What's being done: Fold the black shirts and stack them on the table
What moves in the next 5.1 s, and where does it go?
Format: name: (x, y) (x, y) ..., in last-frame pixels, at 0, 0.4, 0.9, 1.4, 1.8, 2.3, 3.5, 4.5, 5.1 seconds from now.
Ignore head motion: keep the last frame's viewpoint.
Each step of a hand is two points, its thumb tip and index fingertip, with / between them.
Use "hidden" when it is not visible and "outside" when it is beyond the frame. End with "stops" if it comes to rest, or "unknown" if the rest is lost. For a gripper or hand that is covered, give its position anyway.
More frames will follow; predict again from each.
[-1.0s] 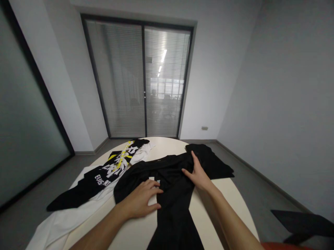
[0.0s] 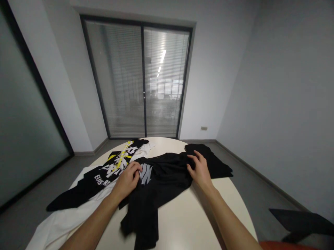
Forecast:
black Nike T-shirt: (158, 185) (157, 182) (163, 189) (165, 190) (164, 187) (165, 198) (163, 201) stops
left hand: (138, 171)/(142, 172) (145, 179)/(149, 170) (134, 169)/(138, 166) (157, 204)/(161, 197) (148, 193)/(147, 195) (149, 205)/(156, 183) (137, 172)/(137, 163) (132, 167)/(131, 163) (137, 170)/(139, 161)
right hand: (189, 165)/(188, 157) (165, 194)/(161, 190) (199, 162)/(195, 159) (203, 162)/(199, 161) (206, 156)/(197, 163) (186, 172)/(190, 185) (185, 172)/(187, 173) (191, 171)/(191, 173) (192, 167)/(192, 168)

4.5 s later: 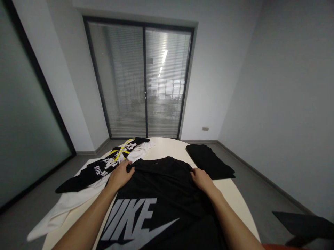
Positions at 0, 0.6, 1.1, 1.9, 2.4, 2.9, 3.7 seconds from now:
black Nike T-shirt: (162, 201) (163, 200) (167, 198) (169, 195) (167, 196) (166, 193) (166, 189)
left hand: (132, 167)/(131, 163) (137, 169)/(139, 161) (144, 163)/(145, 154) (154, 174)/(157, 165) (147, 169)/(146, 159) (139, 160)/(141, 157) (130, 151)/(129, 144)
right hand: (191, 171)/(191, 173) (192, 167)/(193, 168) (203, 154)/(201, 152) (198, 158)/(206, 156) (194, 156)/(197, 156) (197, 159)/(200, 158) (202, 149)/(207, 149)

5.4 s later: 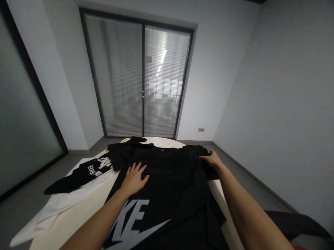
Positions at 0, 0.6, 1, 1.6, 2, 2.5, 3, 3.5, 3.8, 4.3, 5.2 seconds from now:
black Nike T-shirt: (164, 194) (164, 196) (164, 195) (161, 200) (161, 200) (161, 198) (161, 199) (162, 199) (162, 197) (162, 193) (163, 194)
right hand: (202, 155)/(209, 149) (185, 151)/(185, 147) (153, 153)/(151, 150) (161, 169)/(159, 165) (174, 179)/(171, 175) (179, 179)/(180, 172) (180, 175)/(183, 170) (179, 178)/(181, 171) (179, 170)/(184, 169) (200, 158)/(205, 160) (205, 160)/(213, 163)

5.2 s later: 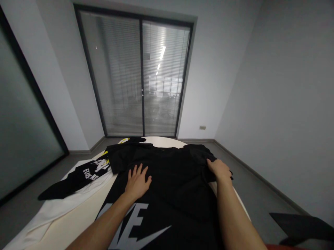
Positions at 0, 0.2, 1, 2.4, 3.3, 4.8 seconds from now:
black Nike T-shirt: (164, 197) (164, 197) (163, 197) (161, 196) (155, 195) (159, 195)
left hand: (149, 177)/(147, 167) (149, 176)/(147, 167) (149, 177)/(147, 167) (148, 174)/(145, 164) (109, 145)/(107, 140) (150, 176)/(147, 167)
right hand: (208, 161)/(217, 164) (209, 162)/(214, 157) (205, 161)/(200, 147) (185, 166)/(177, 155) (173, 164)/(170, 161) (184, 157)/(183, 158)

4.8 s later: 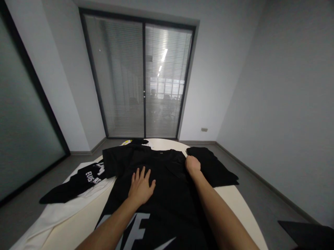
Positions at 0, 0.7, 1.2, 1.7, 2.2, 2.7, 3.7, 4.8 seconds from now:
right hand: (187, 160)/(187, 161) (187, 154)/(188, 154) (186, 156)/(185, 153) (175, 162)/(179, 156) (168, 160)/(173, 156) (168, 165)/(172, 159) (177, 166)/(182, 160) (200, 171)/(200, 171)

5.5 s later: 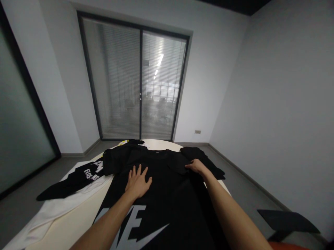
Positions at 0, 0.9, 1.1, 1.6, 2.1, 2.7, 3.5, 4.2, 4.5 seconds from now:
black Nike T-shirt: (157, 198) (151, 197) (150, 196) (149, 196) (149, 194) (149, 193) (150, 194) (151, 194) (152, 190)
right hand: (186, 166)/(189, 167) (167, 166)/(167, 161) (161, 171)/(160, 165) (156, 173)/(157, 160) (155, 156)/(164, 148) (154, 158)/(160, 151) (162, 162)/(160, 160) (156, 168)/(164, 160) (157, 163)/(163, 156)

